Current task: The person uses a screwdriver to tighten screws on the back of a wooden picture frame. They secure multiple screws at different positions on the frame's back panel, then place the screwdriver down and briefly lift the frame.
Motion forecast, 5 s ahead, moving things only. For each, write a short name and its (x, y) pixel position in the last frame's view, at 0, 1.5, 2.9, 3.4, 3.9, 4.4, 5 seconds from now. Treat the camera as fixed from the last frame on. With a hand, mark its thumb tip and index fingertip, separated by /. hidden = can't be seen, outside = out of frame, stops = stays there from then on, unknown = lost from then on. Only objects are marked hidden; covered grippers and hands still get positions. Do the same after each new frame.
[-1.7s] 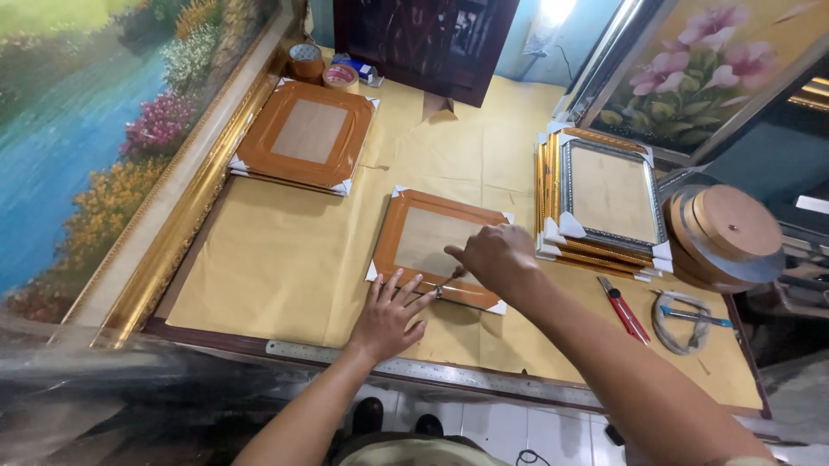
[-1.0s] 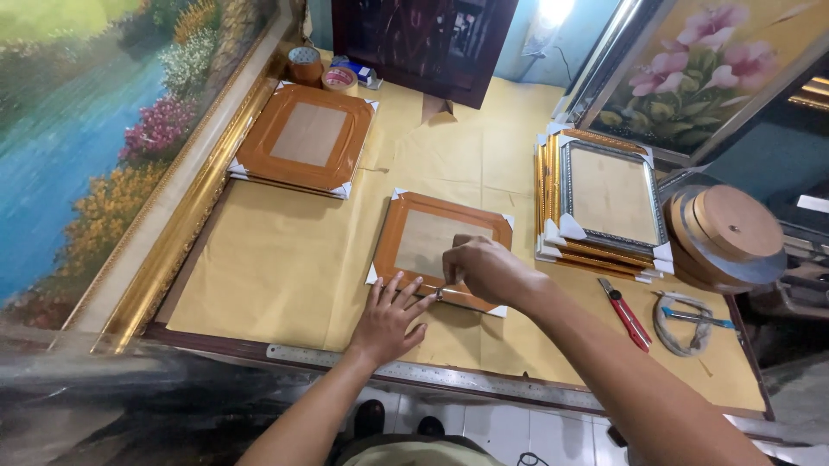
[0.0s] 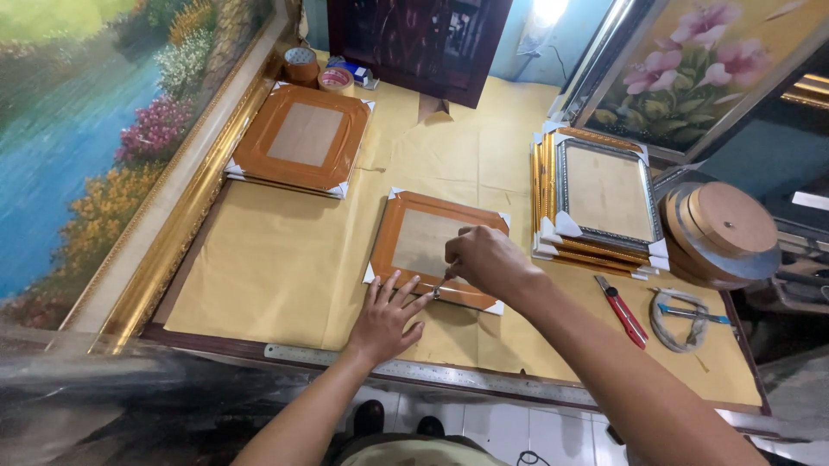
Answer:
screwdriver with red and dark handle: (451, 273) (449, 271) (450, 275) (447, 273) (448, 277) (449, 274) (538, 277)
left hand: (421, 325)/(432, 295) (433, 299)/(429, 300) (433, 299)/(428, 296) (432, 300)/(429, 295) (435, 300)/(430, 296) (433, 300)/(429, 296) (434, 281)/(431, 280)
right hand: (451, 275)/(453, 266) (441, 277)/(450, 269) (421, 267)/(448, 203) (447, 275)/(452, 265) (433, 282)/(442, 204) (450, 277)/(457, 273) (547, 293)/(560, 286)

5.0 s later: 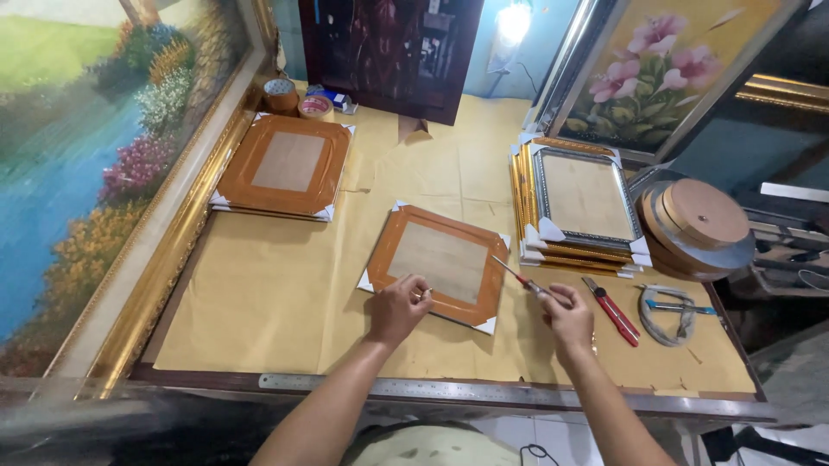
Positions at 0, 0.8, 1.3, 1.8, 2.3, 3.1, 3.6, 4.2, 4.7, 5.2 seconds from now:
screwdriver with red and dark handle: (528, 283) (532, 308) stops
small metal hanger clip: (421, 295) (452, 288) (416, 301) (476, 311) (568, 333) (600, 354) (602, 345) hidden hidden hidden
left hand: (426, 295)/(424, 294) (456, 290)/(450, 287) (417, 304)/(413, 300) (476, 313)/(472, 309) (570, 338)/(564, 333) (605, 358)/(591, 353) (604, 359)/(591, 352) (583, 358)/(576, 350) (494, 314)/(490, 304) (378, 279)/(359, 267)
right hand: (538, 298)/(551, 290) (480, 300)/(480, 292) (468, 308)/(474, 309) (549, 329)/(552, 336) (618, 365)/(617, 365) (628, 350)/(618, 354) (631, 348)/(623, 347) (622, 332)/(612, 335) (533, 326)/(529, 323) (498, 307)/(500, 309)

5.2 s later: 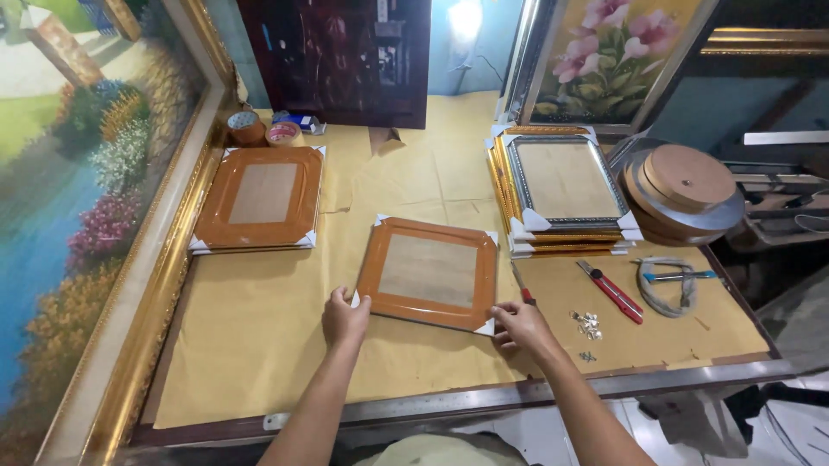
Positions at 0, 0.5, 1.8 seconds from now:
orange-brown taped picture frame with white corners: (430, 272) (411, 256) (294, 175)
left hand: (368, 298)/(347, 289) (428, 267)/(383, 287) (337, 311)/(320, 302)
right hand: (491, 309)/(494, 310) (453, 302)/(457, 307) (346, 215)/(348, 213)

